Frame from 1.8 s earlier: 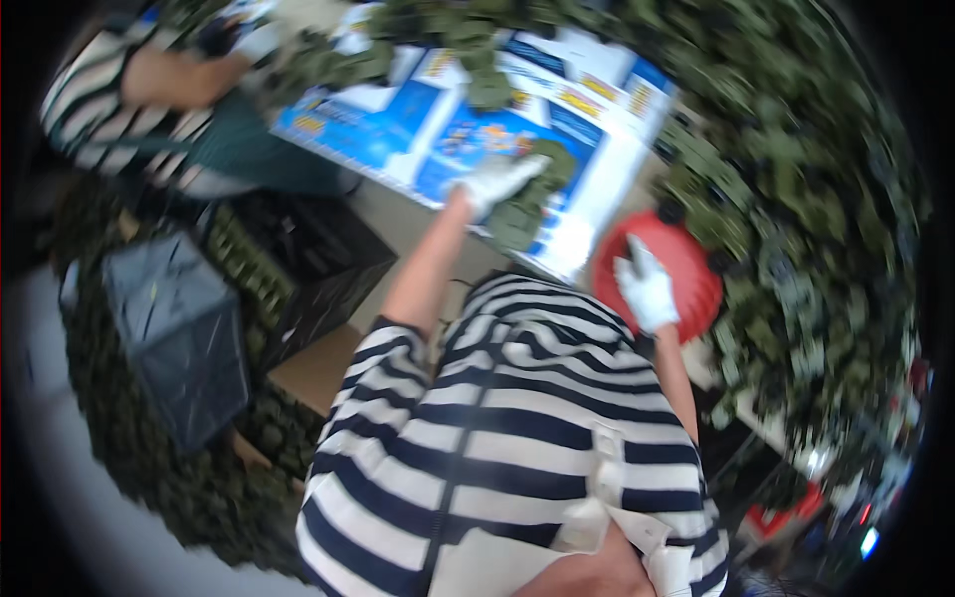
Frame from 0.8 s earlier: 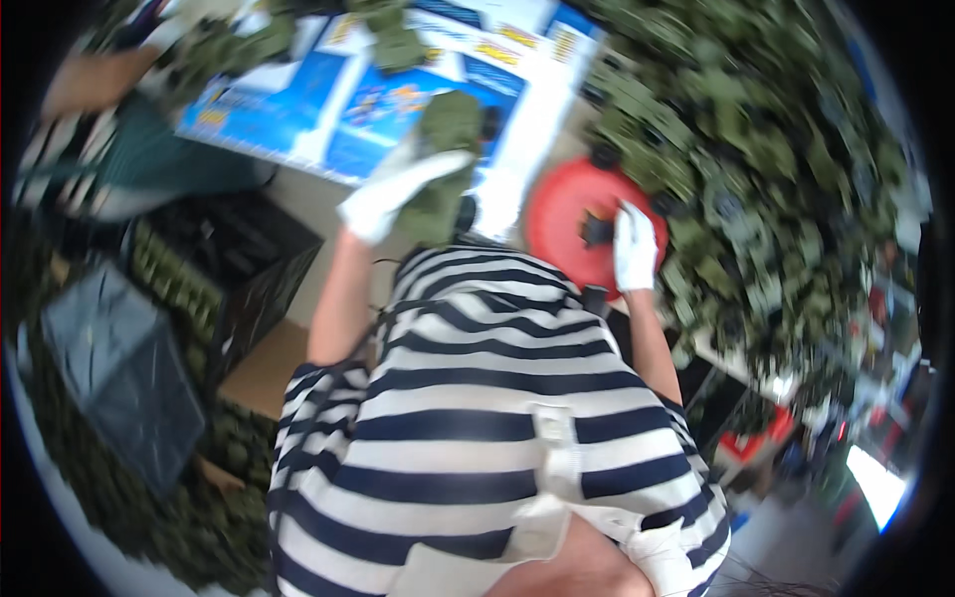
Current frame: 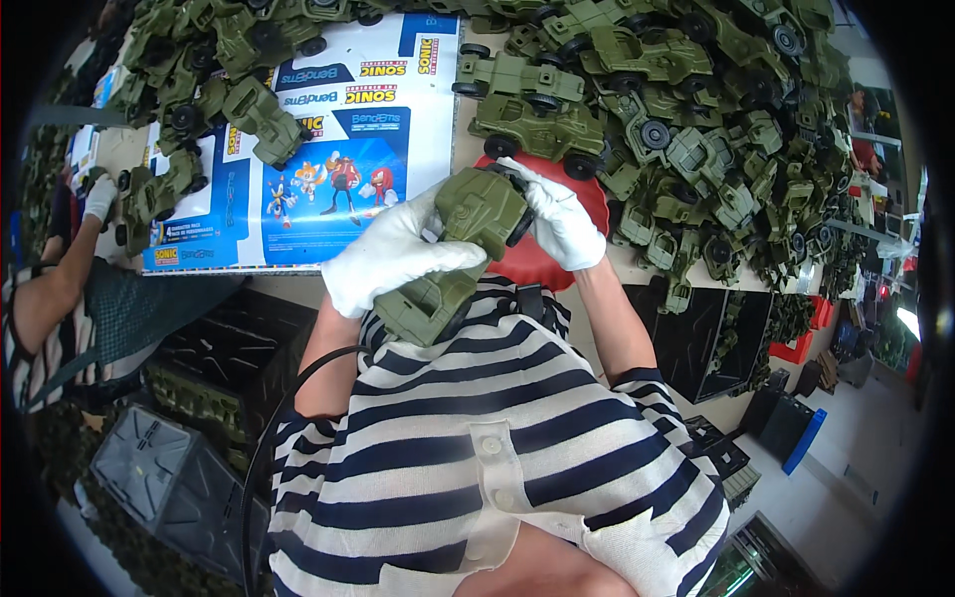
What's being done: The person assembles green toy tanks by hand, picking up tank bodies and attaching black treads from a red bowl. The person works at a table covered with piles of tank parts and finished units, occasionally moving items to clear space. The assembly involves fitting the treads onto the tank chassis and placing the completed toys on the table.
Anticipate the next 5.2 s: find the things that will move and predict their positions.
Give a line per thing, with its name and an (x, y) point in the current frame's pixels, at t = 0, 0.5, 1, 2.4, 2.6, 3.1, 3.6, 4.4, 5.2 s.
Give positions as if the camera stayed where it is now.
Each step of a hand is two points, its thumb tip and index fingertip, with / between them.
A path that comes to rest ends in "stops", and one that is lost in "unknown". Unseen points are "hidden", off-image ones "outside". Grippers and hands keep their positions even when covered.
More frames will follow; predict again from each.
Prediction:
green toy jeep: (455, 251) (458, 252) (465, 252) (563, 229) (767, 183) hidden hidden hidden hidden
red plastic bowl: (537, 224) (537, 224) (537, 224) (537, 224) (537, 224) (528, 223) (529, 255) (532, 239) (496, 292)
left hand: (482, 255)/(481, 191) (481, 257)/(479, 200) (486, 255)/(487, 200) (482, 165)/(456, 120) (455, 198)/(422, 171) (442, 197)/(440, 176) (431, 222)/(436, 203) (426, 230)/(423, 214) (392, 265)/(389, 252)
right hand: (532, 187)/(502, 163) (529, 191)/(501, 162) (541, 191)/(508, 161) (565, 221)/(573, 169) (789, 171)/(786, 147) (763, 207)/(772, 217) (650, 283)/(661, 300) (666, 248)/(670, 259) (648, 271)/(665, 290)

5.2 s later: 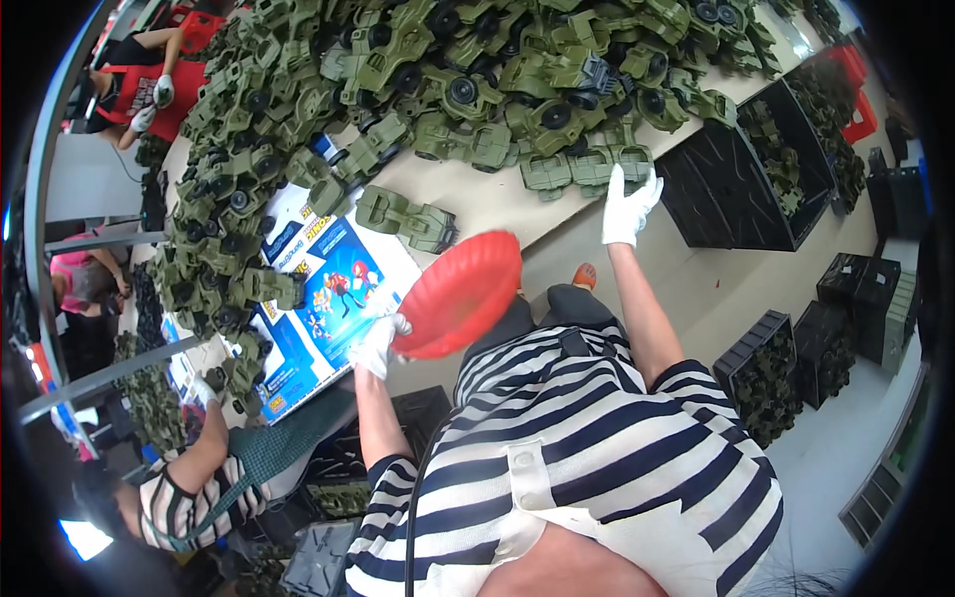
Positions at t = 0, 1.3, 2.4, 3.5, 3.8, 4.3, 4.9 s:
red plastic bowl: (457, 296) (654, 238) (580, 276) (618, 233) (687, 175) (803, 231) (845, 181)
left hand: (407, 323)/(404, 315) (566, 278)/(558, 254) (514, 320)/(511, 306) (555, 281)/(537, 248) (621, 194)/(610, 168) (755, 202)/(745, 193) (811, 175)/(799, 173)
right hand: (615, 169)/(653, 170) (674, 151)/(674, 155) (650, 168)/(640, 188) (707, 74)/(707, 64) (743, 194)/(724, 200) (802, 253)/(790, 245) (844, 195)/(835, 190)

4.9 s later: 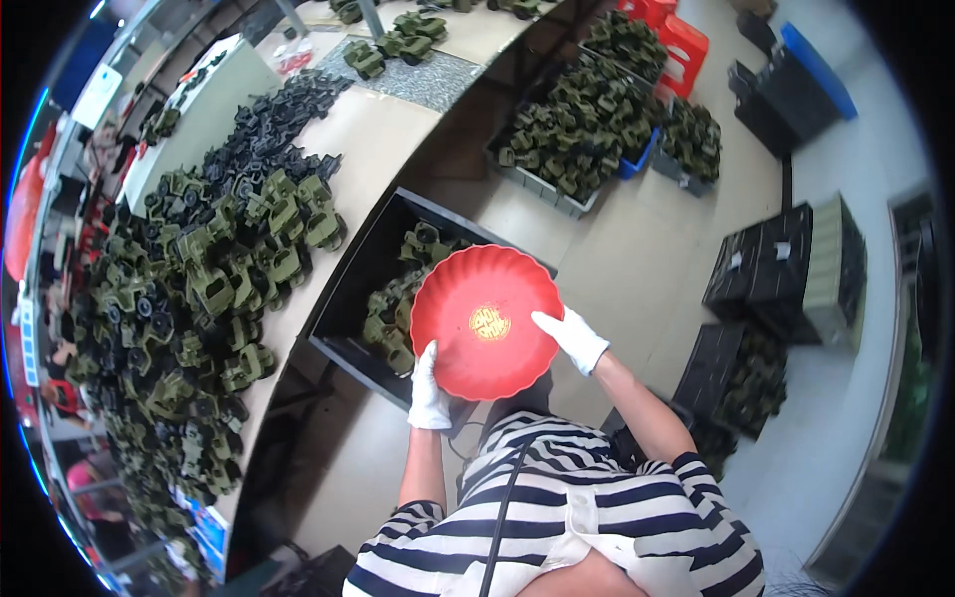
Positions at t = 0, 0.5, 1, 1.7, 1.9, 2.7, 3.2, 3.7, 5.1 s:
red plastic bowl: (486, 322) (523, 193) (451, 113) (394, 115) stops
group of three green toy jeeps: (397, 43) (397, 43) (397, 43) (397, 43) (396, 49) (418, 52) (565, 94) (585, 104) hidden
left hand: (432, 347)/(438, 336) (488, 229)/(475, 225) (488, 213)/(488, 218) (372, 121)/(363, 132) (364, 70)/(344, 83) (398, 69)/(392, 76) (555, 93)/(521, 104) (574, 93)/(556, 96) (427, 146)/(418, 156)
right hand: (536, 315)/(533, 303) (569, 184)/(565, 197) (481, 92)/(479, 106) (431, 34)/(439, 26) (413, 41)/(431, 38) (434, 36)/(447, 45) (585, 91)/(598, 108) (603, 104)/(612, 127) (469, 81)/(469, 90)

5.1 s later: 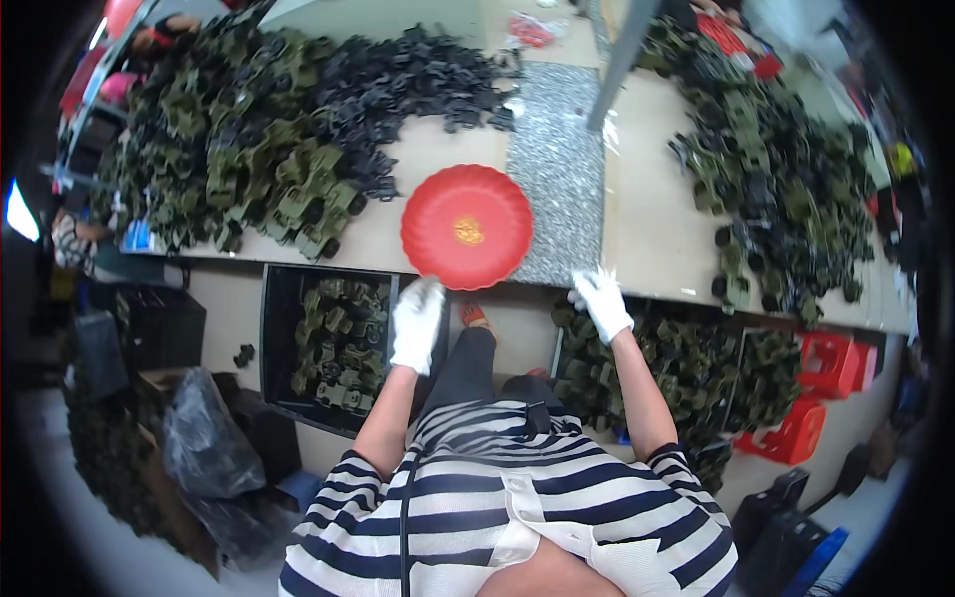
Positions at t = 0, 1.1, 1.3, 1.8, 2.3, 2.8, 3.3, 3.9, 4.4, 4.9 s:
handful of black plastic parts: hidden (460, 106) (460, 118) (463, 121) (483, 221) (473, 222) (473, 222) hidden hidden hidden
handful of black plastic parts: hidden hidden hidden hidden hidden (406, 150) (402, 160) (459, 195) (472, 215) hidden
left hand: (442, 288)/(436, 278) (425, 71)/(382, 70) (438, 74)/(398, 74) (451, 103)/(432, 99) (445, 222)/(431, 192) (427, 173)/(403, 182) (372, 154)/(397, 162) (437, 185)/(442, 189) (461, 151)/(423, 136) (470, 129)/(435, 103)
right hand: (573, 277)/(571, 276) (483, 63)/(505, 63) (472, 70)/(482, 76) (475, 81)/(463, 89) (506, 222)/(493, 197) (440, 108)/(458, 105) (377, 135)/(390, 133) (457, 165)/(458, 151) (457, 127)/(493, 119) (453, 108)/(467, 118)

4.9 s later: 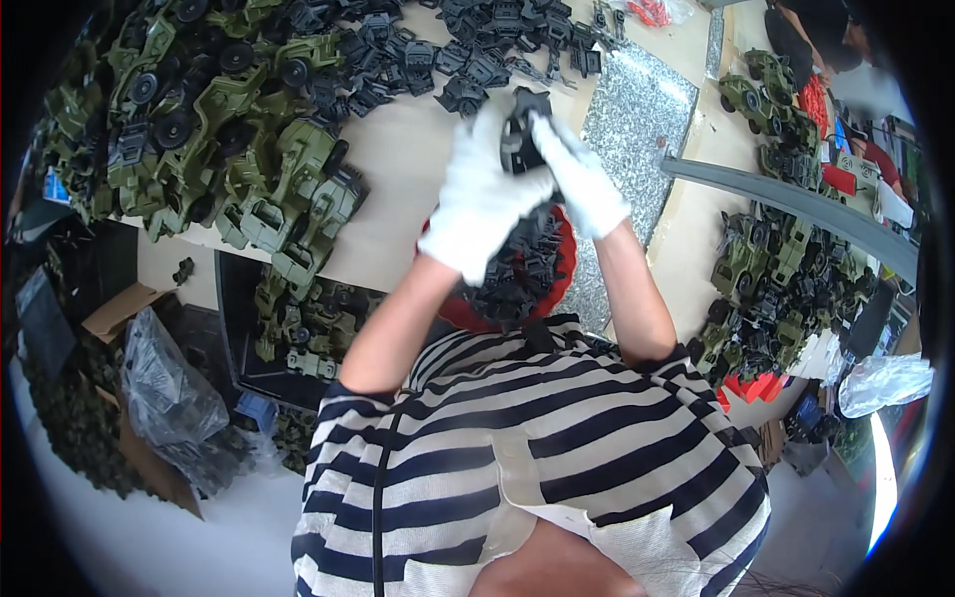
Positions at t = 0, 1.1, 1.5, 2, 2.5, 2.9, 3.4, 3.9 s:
handful of black plastic parts: (522, 142) (498, 230) hidden hidden hidden hidden hidden hidden
pile of black plastic parts: (448, 45) (431, 16) (533, 60) (515, 17) stops
left hand: (550, 180)/(501, 102) (389, 56)/(324, 88) (510, 99)/(448, 78) outside unknown
right hand: (532, 130)/(529, 118) outside (526, 19)/(538, 3) outside outside outside outside outside

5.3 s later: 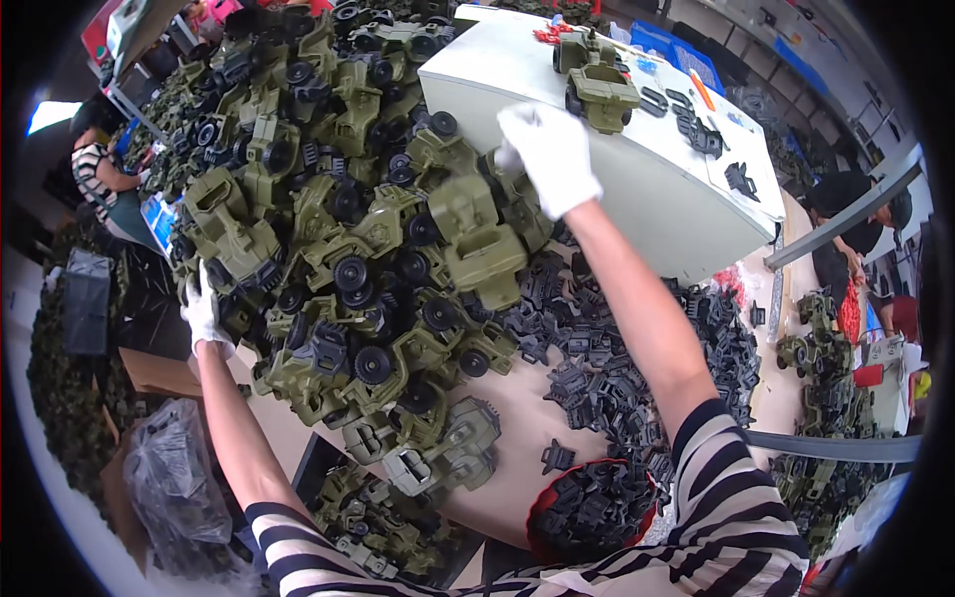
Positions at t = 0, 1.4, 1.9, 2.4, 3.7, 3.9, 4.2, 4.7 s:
pile of black plastic parts: (634, 343) (634, 343) (634, 343) (634, 343) (599, 335) (604, 353) (622, 372) (627, 338)
green toy jeep: (521, 201) (521, 201) (525, 180) (511, 55) hidden hidden hidden hidden
left hand: (214, 268)/(205, 254) (216, 271)/(208, 249) (217, 276)/(211, 252) (215, 274)/(205, 255) (200, 266)/(207, 264) (202, 263)/(204, 261) (201, 266)/(193, 263) (199, 271)/(183, 267)
right hand: (501, 123)/(505, 132) (467, 62)/(493, 51) (516, 214)/(542, 201) (503, 13)/(524, 14) (497, 245)/(475, 220) (541, 278)/(513, 263) (608, 314)/(579, 301) (466, 194)/(470, 177)

